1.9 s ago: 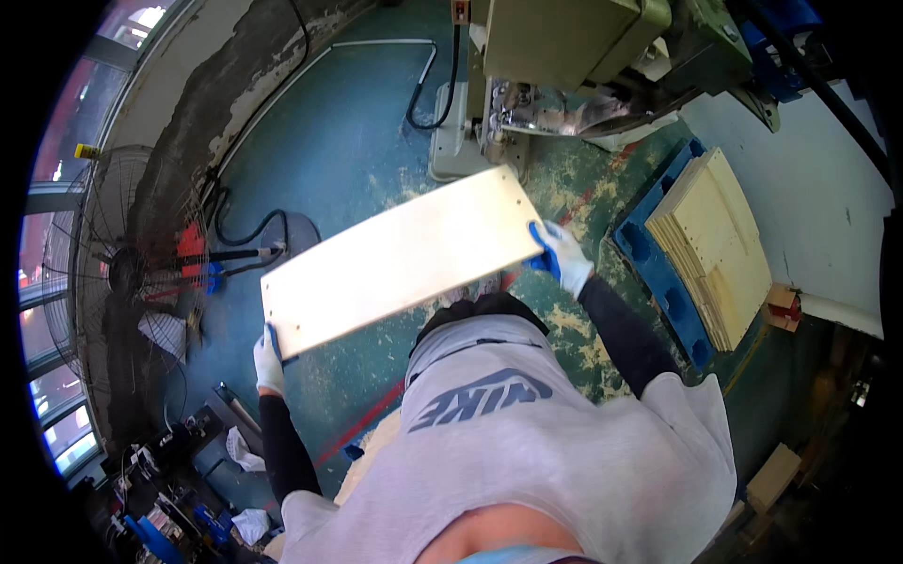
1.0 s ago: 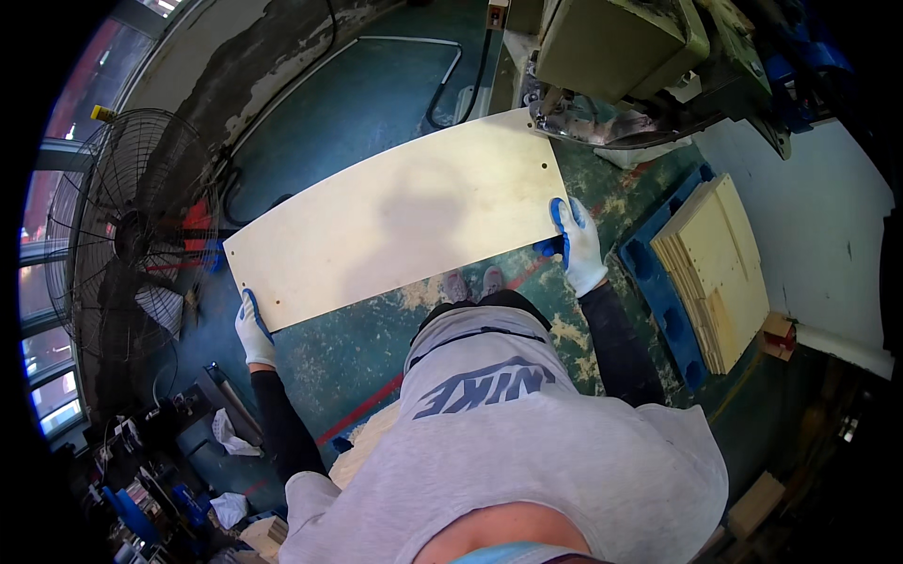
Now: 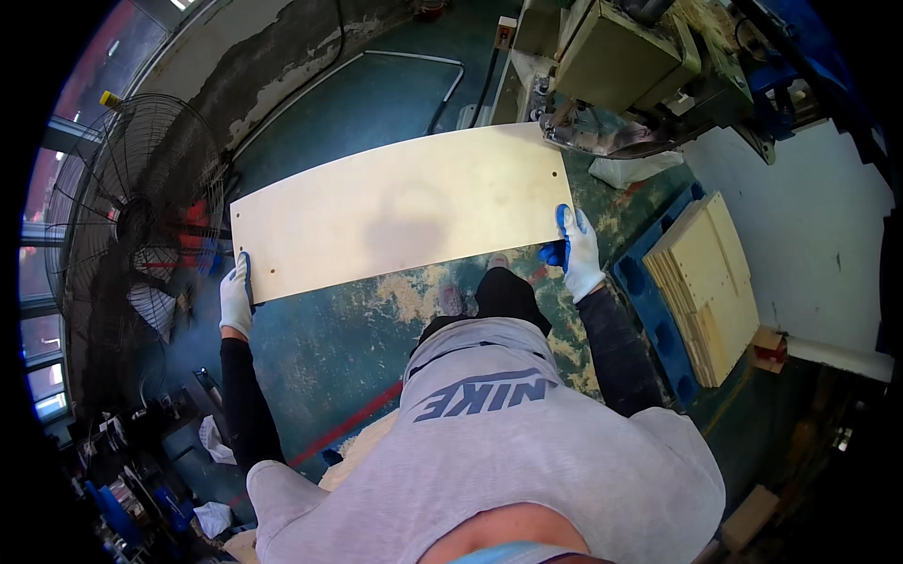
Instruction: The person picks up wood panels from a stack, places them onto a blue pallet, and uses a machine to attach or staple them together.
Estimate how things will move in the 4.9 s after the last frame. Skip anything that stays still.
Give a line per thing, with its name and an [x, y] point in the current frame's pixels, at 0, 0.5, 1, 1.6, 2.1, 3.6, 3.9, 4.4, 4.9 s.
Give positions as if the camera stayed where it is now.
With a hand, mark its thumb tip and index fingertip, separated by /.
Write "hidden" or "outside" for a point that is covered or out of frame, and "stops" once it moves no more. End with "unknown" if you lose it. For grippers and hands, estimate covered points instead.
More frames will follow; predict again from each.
pale curved plywood panel: [402, 211] [407, 217] [417, 220] [411, 203] [402, 183] [403, 167] [402, 161] [395, 157] [411, 237]
left hand: [244, 255]/[256, 258] [257, 272]/[269, 271] [259, 284]/[271, 284] [254, 240]/[267, 240] [234, 201]/[248, 205] [247, 203]/[260, 206] [241, 188]/[255, 192] [232, 184]/[248, 186] [246, 252]/[264, 251]
right hand: [566, 209]/[556, 211] [568, 211]/[557, 209] [573, 212]/[561, 213] [563, 217]/[552, 222] [559, 220]/[542, 228] [559, 186]/[552, 190] [556, 187]/[547, 196] [558, 185]/[544, 194] [549, 277]/[526, 259]

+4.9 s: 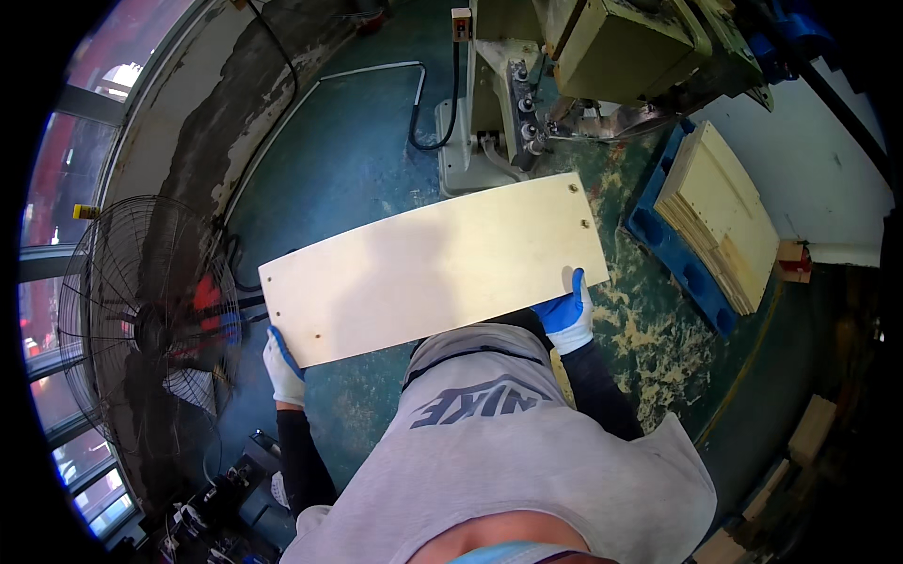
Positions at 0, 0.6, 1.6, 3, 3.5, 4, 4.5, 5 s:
pale curved plywood panel: [435, 268] [604, 237] [609, 218] [615, 201] [602, 231] [626, 266] [726, 209] [707, 193]
left hand: [274, 328]/[291, 321] [493, 199]/[494, 202] [495, 199]/[502, 220] [502, 160]/[503, 187] [531, 214]/[529, 243] [603, 221]/[595, 248] [626, 252]/[625, 264] [586, 366]/[588, 370]
right hand: [579, 269]/[551, 256] [699, 329]/[693, 309] [712, 296]/[704, 279] [718, 269]/[709, 253] [715, 291]/[708, 275] [675, 297]/[673, 291] [752, 237]/[744, 234] [663, 247]/[655, 245]

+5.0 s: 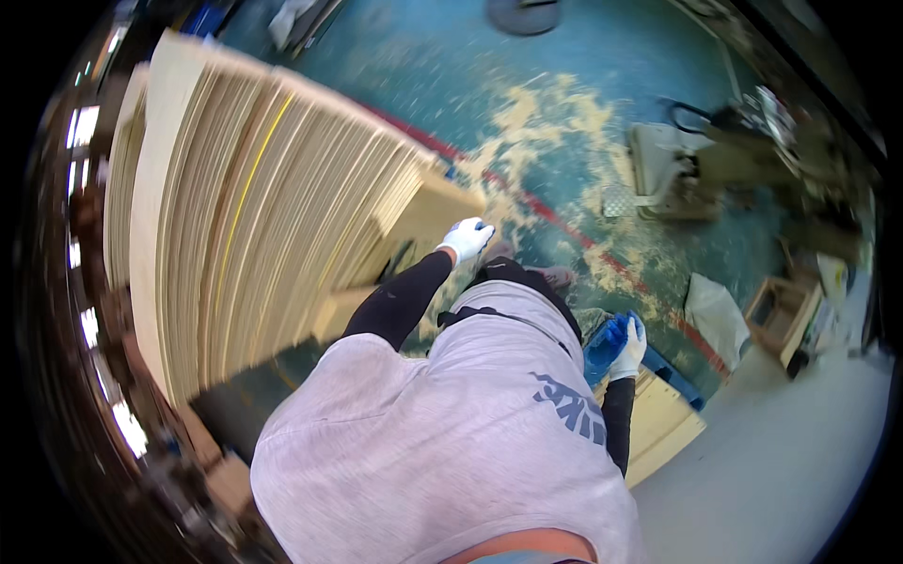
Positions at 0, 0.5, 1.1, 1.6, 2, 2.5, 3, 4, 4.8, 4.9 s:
curved plywood panel with knots: [427, 214] [421, 213] [480, 194] [578, 50] [555, 26] [624, 42] [611, 33] [648, 3] outside outside
left hand: [493, 230]/[484, 237] [427, 231]/[409, 215] [493, 195]/[482, 189] [566, 47]/[556, 47] [425, 11]/[412, 15] outside outside outside outside outside
right hand: [635, 320]/[633, 313] [595, 322]/[594, 317] [566, 270]/[577, 258] [593, 90]/[610, 76] [682, 95]/[666, 85] [686, 180]/[682, 173] [675, 157]/[672, 155] [723, 142]/[714, 135] [710, 135]/[702, 133] [711, 135]/[702, 132]

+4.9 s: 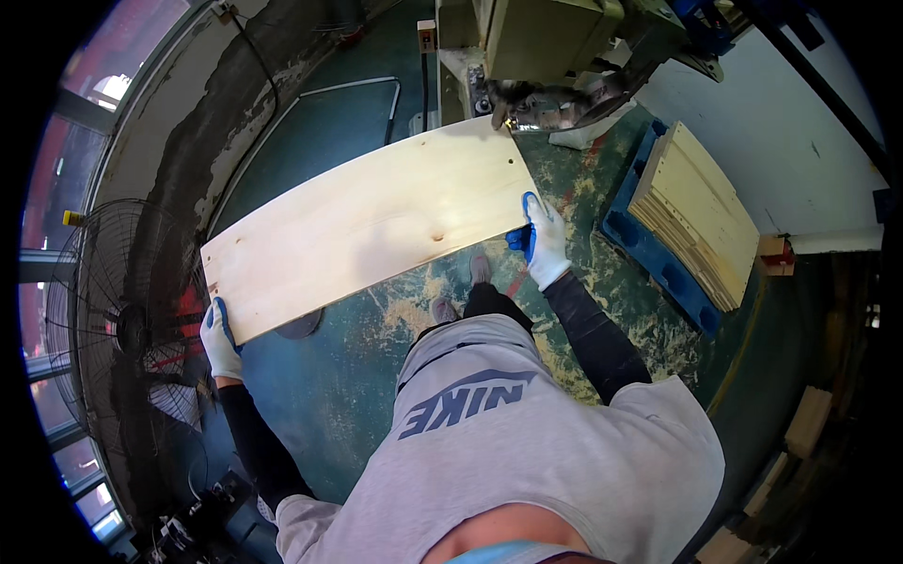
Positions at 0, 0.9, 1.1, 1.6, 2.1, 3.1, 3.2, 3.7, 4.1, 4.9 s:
curved plywood panel with knots: [371, 226] [367, 226] [360, 229] [363, 229] [378, 227] [371, 204] [370, 200] [375, 186] [365, 178] [365, 180]
left hand: [217, 299]/[228, 294] [228, 321]/[238, 312] [225, 326]/[237, 320] [227, 345]/[243, 341] [214, 351]/[226, 345] [225, 298]/[238, 295] [225, 289]/[238, 286] [225, 265]/[236, 267] [214, 247]/[226, 254] [210, 261]/[225, 262]
right hand: [532, 199]/[522, 202] [595, 158]/[591, 155] [710, 96]/[704, 88] [601, 147]/[589, 146] [527, 184]/[509, 186] [504, 171]/[498, 170] [506, 165]/[501, 165] [512, 167]/[510, 170] [472, 180]/[468, 189] [477, 173]/[469, 179]

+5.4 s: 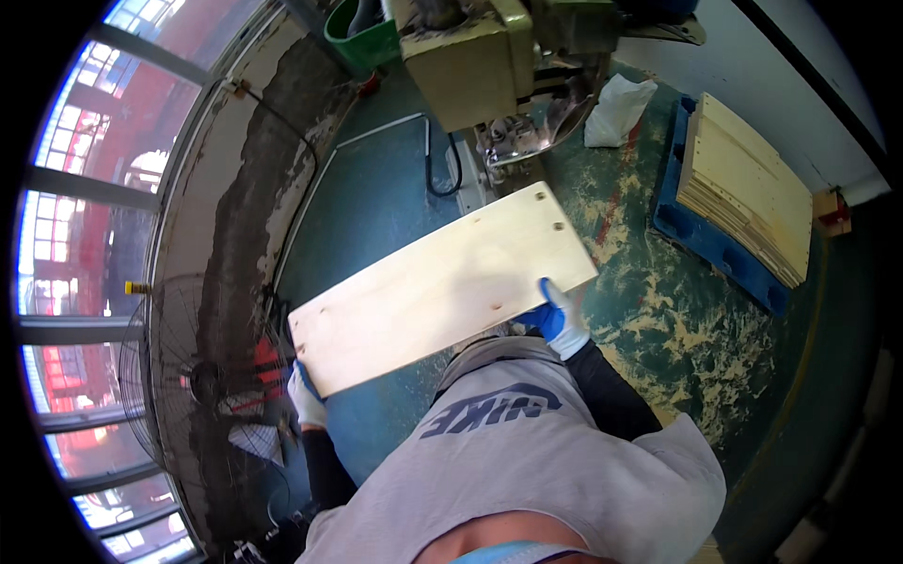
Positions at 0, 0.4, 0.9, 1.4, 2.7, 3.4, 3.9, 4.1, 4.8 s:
curved plywood panel with knots: [444, 289] [582, 267] [603, 246] [614, 243] [612, 228] [624, 217] [623, 215] [622, 216] [627, 234]
left hand: [299, 362]/[313, 357] [435, 259]/[446, 262] [465, 211]/[473, 214] [454, 234]/[470, 248] [459, 198]/[474, 215] [466, 196]/[478, 219] [462, 194]/[475, 219] [462, 193]/[474, 218] [485, 241]/[495, 252]
right hand: [549, 282]/[529, 275] [671, 318]/[661, 301] [696, 304]/[686, 289] [700, 301]/[688, 285] [696, 282]/[686, 267] [708, 267]/[695, 254] [705, 268]/[694, 256] [703, 269]/[692, 256] [720, 282]/[707, 265]

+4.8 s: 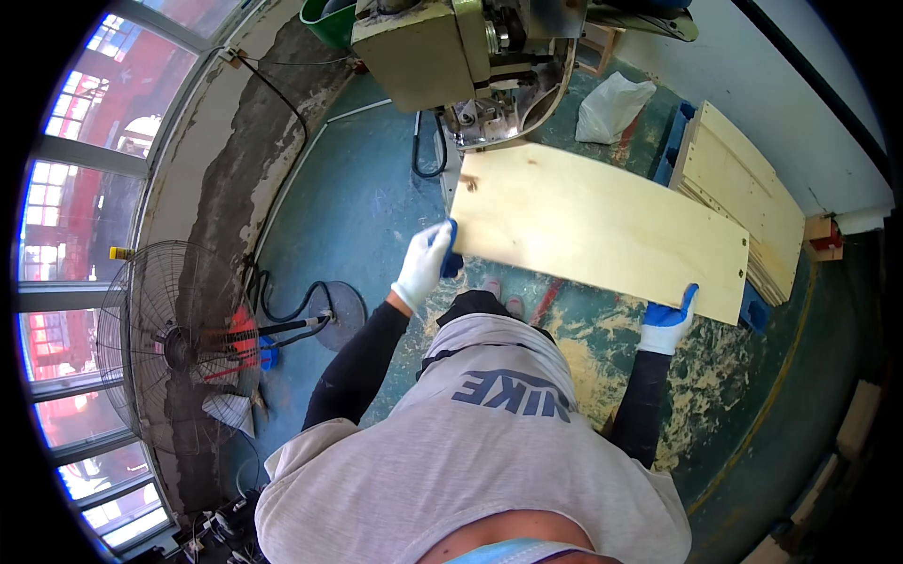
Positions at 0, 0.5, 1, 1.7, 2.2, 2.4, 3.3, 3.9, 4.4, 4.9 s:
curved plywood panel with knots: [600, 228] [644, 259] [750, 195] [716, 170] stops
curved plywood panel with pinkish grain: hidden hidden hidden [564, 418] [568, 427] [558, 428] [502, 361] [395, 356] [446, 336] [402, 269]
left hand: [450, 223]/[462, 235] [534, 229]/[531, 258] [590, 234]/[589, 250] [585, 398]/[585, 402] [585, 423]/[567, 437] [585, 417]/[567, 430] [497, 358]/[480, 368] [358, 427]/[364, 435] [352, 392]/[355, 391] [299, 321]/[301, 318]
right hand: [695, 288]/[684, 269] [665, 299]/[664, 291] [760, 225]/[757, 223] [642, 249]/[635, 246] [667, 288]/[661, 284] [672, 282]/[665, 279] [540, 349]/[510, 336] [456, 229]/[445, 240] [529, 265]/[525, 269] [518, 213]/[513, 218]

